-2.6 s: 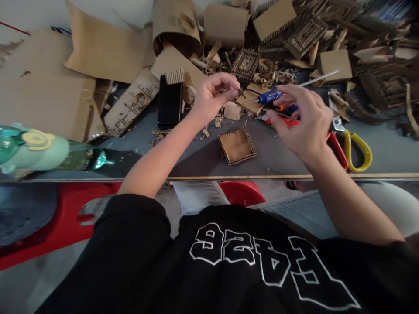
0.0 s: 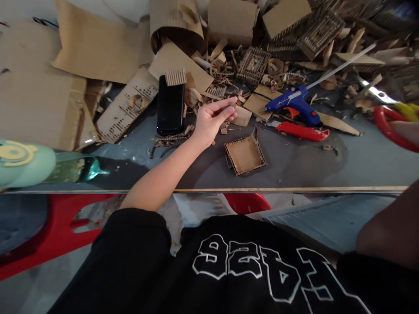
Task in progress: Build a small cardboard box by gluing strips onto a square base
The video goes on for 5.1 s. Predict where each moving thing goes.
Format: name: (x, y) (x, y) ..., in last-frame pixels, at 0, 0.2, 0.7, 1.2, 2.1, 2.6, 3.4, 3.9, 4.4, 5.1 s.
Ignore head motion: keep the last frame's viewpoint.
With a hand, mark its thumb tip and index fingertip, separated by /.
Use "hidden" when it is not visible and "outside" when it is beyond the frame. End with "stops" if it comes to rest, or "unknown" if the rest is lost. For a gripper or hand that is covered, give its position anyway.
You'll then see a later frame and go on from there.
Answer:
red and yellow scissors: hidden hidden (341, 110) (294, 143) (280, 144) (278, 142) (350, 114) (361, 113) (353, 116) (362, 125)
thin cardboard strip: (236, 104) (235, 109) (234, 108) (237, 109) (238, 115) (238, 113) (249, 134) (250, 134) stops
left hand: (235, 110)/(236, 101) (237, 112)/(232, 106) (237, 106)/(229, 103) (240, 111)/(221, 115) (245, 115)/(219, 121) (246, 113)/(217, 119) (248, 136)/(249, 135) (245, 136)/(249, 136) (242, 135)/(248, 134) (246, 132)/(254, 128)

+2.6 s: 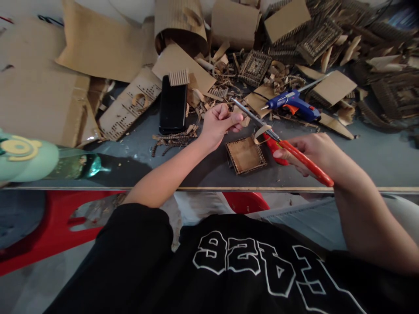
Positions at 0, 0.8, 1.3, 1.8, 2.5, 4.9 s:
red and yellow scissors: (278, 141) (346, 116) (356, 116) (347, 119) (356, 127) (356, 127)
thin cardboard strip: (240, 113) (250, 134) (251, 135) (252, 131) (253, 132) hidden
left hand: (248, 114)/(219, 119) (249, 136)/(250, 135) (246, 136)/(250, 136) (243, 135)/(249, 134) (247, 132)/(255, 128) unknown
right hand: (274, 147)/(295, 161) (328, 122)/(357, 128) (337, 117)/(366, 127) (331, 115)/(344, 113) (261, 143)/(255, 136) (267, 137)/(269, 120)

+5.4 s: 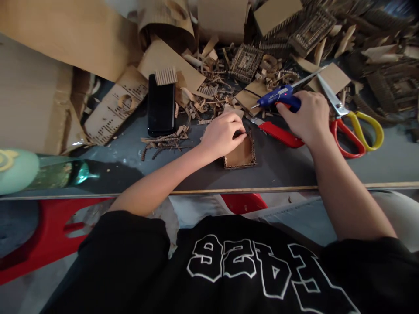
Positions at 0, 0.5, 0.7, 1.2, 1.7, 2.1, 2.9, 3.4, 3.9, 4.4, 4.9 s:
blue hot glue gun: (280, 96) (323, 68) (306, 75) (301, 90) (295, 102) (291, 83) (293, 78) (288, 84) (272, 99) (269, 99) (267, 99)
small square cardboard box: (240, 149) (240, 146) (241, 143) (235, 136) (238, 138) (241, 141) (244, 151) stops
thin cardboard strip: hidden hidden hidden (243, 113) hidden hidden (215, 112) (232, 111) (247, 125) stops
left hand: (242, 134)/(241, 134) (240, 125)/(242, 126) (241, 122)/(242, 124) (239, 117)/(236, 120) (241, 113)/(237, 116) (239, 119)/(239, 120) (200, 102)/(207, 107) (232, 103)/(227, 118) (246, 125)/(237, 128) (242, 120)/(239, 122) (243, 121)/(238, 123)
right hand: (278, 107)/(289, 99) (304, 89)/(314, 74) (292, 100)/(304, 81) (284, 110)/(297, 97) (285, 114)/(300, 98) (278, 102)/(299, 78) (278, 98)/(295, 73) (279, 94)/(289, 69) (267, 107)/(272, 95) (269, 107)/(269, 96) (274, 108)/(272, 100)

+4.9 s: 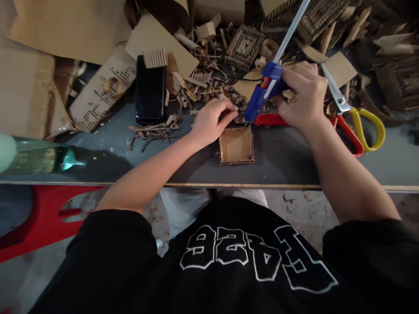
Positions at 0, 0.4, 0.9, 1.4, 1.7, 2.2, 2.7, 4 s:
blue hot glue gun: (265, 89) (268, 88) (269, 89) (289, 76) (293, 79) stops
thin cardboard strip: (240, 116) (240, 115) (241, 115) (241, 115) (239, 114) (244, 117) (244, 119) (242, 128)
left hand: (238, 112)/(233, 115) (237, 112)/(233, 115) (240, 113)/(233, 116) (238, 119)/(237, 112) (239, 117)/(234, 114) (245, 122)/(243, 114) (236, 131)/(238, 115) (243, 139)/(233, 130)
right hand: (272, 100)/(271, 90) (276, 98)/(275, 90) (270, 96)/(269, 84) (286, 91)/(313, 61) (240, 116)/(238, 110) (244, 118)/(243, 117) (253, 123)/(251, 121) (252, 126)/(251, 130)

